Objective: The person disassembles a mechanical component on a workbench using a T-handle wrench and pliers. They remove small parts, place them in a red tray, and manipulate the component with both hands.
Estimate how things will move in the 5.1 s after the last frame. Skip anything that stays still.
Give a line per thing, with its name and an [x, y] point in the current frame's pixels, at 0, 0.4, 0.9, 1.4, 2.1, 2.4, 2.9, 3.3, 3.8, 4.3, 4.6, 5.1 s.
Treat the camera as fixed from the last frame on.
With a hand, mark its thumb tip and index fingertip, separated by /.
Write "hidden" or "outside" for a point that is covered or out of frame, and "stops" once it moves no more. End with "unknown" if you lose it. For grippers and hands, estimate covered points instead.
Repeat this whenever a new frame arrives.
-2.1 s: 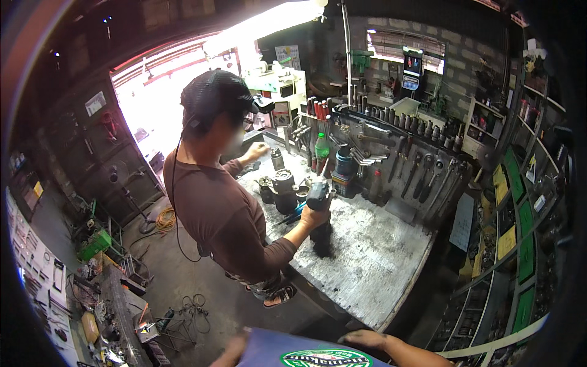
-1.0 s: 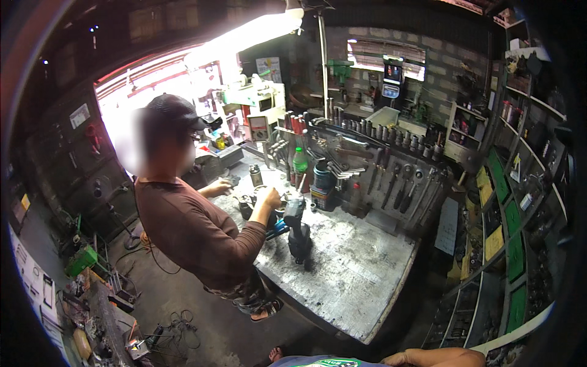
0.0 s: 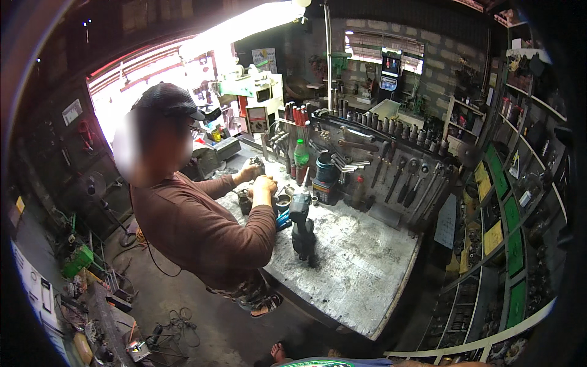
metal T-handle socket wrench: hidden hidden hidden hidden [362, 166] [366, 158] [402, 136] [195, 265] [115, 261] [122, 226] [132, 202] [167, 154]
left hand: [255, 354]/[254, 355] [251, 356]/[250, 357] [244, 360]/[244, 361] [232, 358]/[227, 358] [237, 361]/[227, 356] [236, 364]/[227, 360] outside [215, 344]/[214, 346] [138, 276]/[126, 261] [126, 232]/[128, 232] [133, 210]/[134, 207] [136, 184]/[137, 182]
right hand: [365, 353]/[362, 359] [363, 356]/[360, 361] [356, 364]/[360, 359] [365, 175]/[367, 183] [368, 157]/[370, 167] [376, 152]/[376, 160] [410, 148]/[400, 155] [203, 242]/[214, 236] [123, 249]/[126, 251] [117, 226]/[118, 222] [127, 201]/[128, 201] [165, 155]/[165, 156]

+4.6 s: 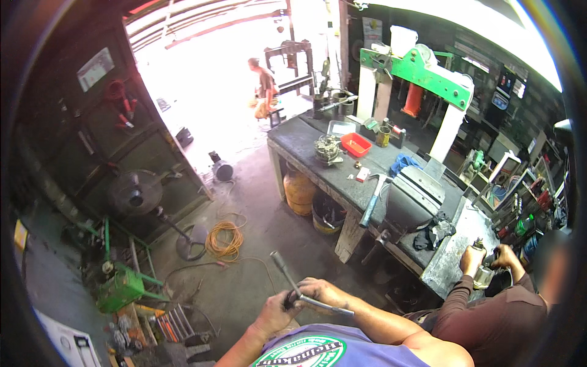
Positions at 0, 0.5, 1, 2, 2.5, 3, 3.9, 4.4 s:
metal T-handle socket wrench: [297, 294] [344, 172] [347, 150] [335, 157] [328, 160] [325, 154] stops
left hand: [298, 305]/[294, 295] [254, 218]/[253, 210] [310, 156]/[316, 143] [323, 164]/[337, 145] [322, 164]/[335, 144] [322, 164]/[335, 146] [327, 166]/[337, 162] [329, 165]/[340, 160]
right hand: [298, 303]/[295, 298] [338, 174]/[337, 174] [339, 154]/[340, 154] [332, 156]/[335, 153] [327, 153]/[331, 151] [328, 154]/[331, 150] [329, 152]/[332, 151] [328, 149]/[332, 147]

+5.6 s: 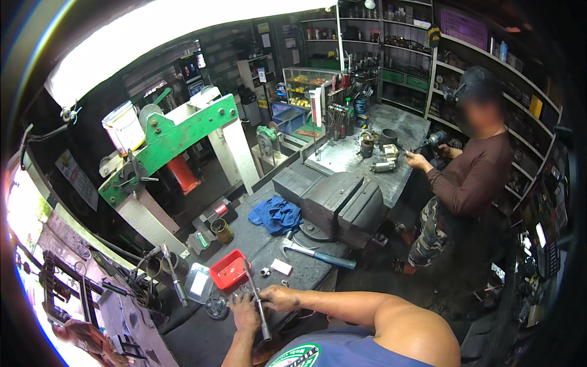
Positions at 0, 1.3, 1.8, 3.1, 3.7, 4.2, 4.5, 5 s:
metal T-handle socket wrench: [257, 299] [265, 285] [262, 300] [254, 300] [251, 293] [251, 295] [258, 294] [254, 303]
round metal alternator assembly: [244, 301] [258, 294] [253, 300] [251, 302] stops
left hand: [264, 307]/[257, 294] [273, 298]/[266, 288] [270, 307]/[267, 295] [272, 306]/[265, 299] stops
right hand: [258, 306]/[252, 300] [265, 296]/[266, 291] [263, 307]/[260, 296] [255, 307]/[248, 298] [256, 294]/[261, 288] [251, 294]/[259, 286] [259, 297]/[261, 291] [262, 300]/[264, 292]

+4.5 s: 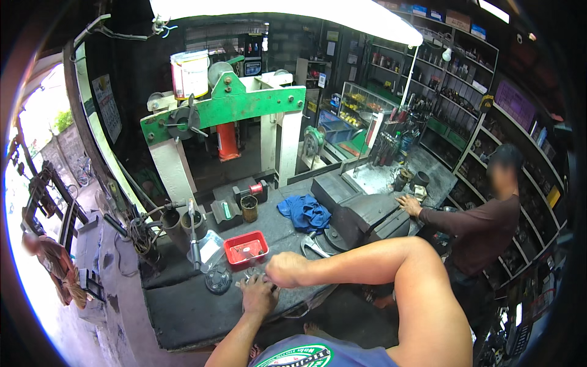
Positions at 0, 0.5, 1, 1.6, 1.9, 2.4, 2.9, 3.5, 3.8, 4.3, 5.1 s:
metal T-handle socket wrench: [276, 280] [267, 287] [269, 282] [278, 281] [272, 292] [279, 293] [280, 290] [294, 284] [285, 279] [269, 272] [263, 277]
left hand: [278, 290]/[273, 284] [278, 291]/[274, 281] [277, 292]/[274, 282] [272, 292]/[269, 280] [275, 293]/[272, 282] [276, 297]/[273, 283] [272, 301]/[270, 279] [265, 307]/[261, 274] [273, 298]/[268, 272] [269, 285]/[269, 276] [261, 285]/[264, 279]
right hand: [277, 283]/[279, 278] [277, 287]/[280, 280] [277, 286]/[279, 284] [277, 288]/[280, 285] [276, 289]/[279, 288] [278, 292]/[282, 288] [284, 291]/[286, 290] [291, 275]/[289, 276] [282, 277]/[282, 276] [262, 276]/[264, 275] [261, 282]/[256, 272]

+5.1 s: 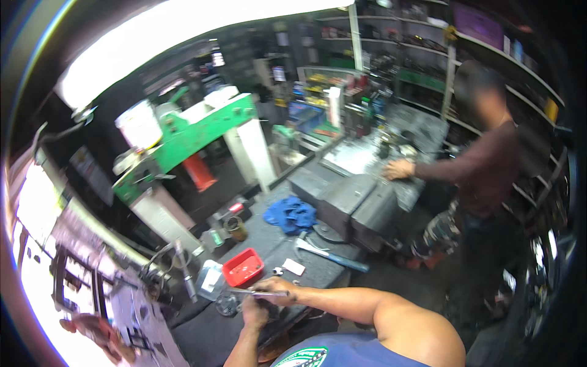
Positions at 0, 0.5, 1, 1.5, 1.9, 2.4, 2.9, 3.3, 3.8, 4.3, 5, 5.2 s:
metal T-handle socket wrench: [260, 293] [282, 281] [273, 275] [278, 279] [282, 277] [275, 275] [277, 276] [281, 275] [284, 278] [278, 278] [275, 279] [271, 282]
round metal alternator assembly: [260, 306] [268, 297] stops
left hand: [264, 299]/[266, 292] [274, 291]/[271, 281] [280, 291]/[273, 281] stops
right hand: [258, 298]/[252, 289] [272, 286]/[270, 285] [273, 282]/[274, 282] [277, 286]/[270, 281] [279, 283]/[273, 279] [272, 283]/[272, 281] [274, 285]/[272, 282] [275, 282]/[273, 279] [277, 286]/[274, 281] [273, 284]/[274, 281] [272, 287]/[265, 286] [271, 287]/[269, 284]

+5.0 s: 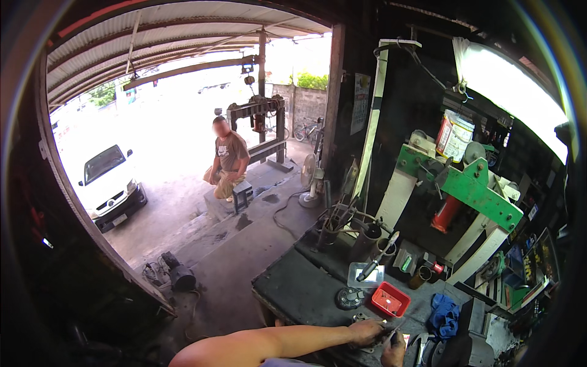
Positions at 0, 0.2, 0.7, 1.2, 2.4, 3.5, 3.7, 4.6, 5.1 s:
left hand: [375, 340]/[381, 335] [378, 341]/[384, 334] [376, 347]/[382, 345] [383, 337]/[387, 332] [382, 340]/[389, 338] [378, 344]/[384, 340] [379, 344]/[386, 341] [375, 347]/[380, 347] [378, 342]/[393, 327]
right hand: [387, 335]/[385, 328] [388, 335]/[389, 331] [390, 338]/[391, 330] [389, 330]/[398, 327] [388, 334]/[397, 335] [387, 331]/[392, 335] [391, 337]/[396, 338] [385, 343]/[393, 344] [395, 347]/[398, 347]

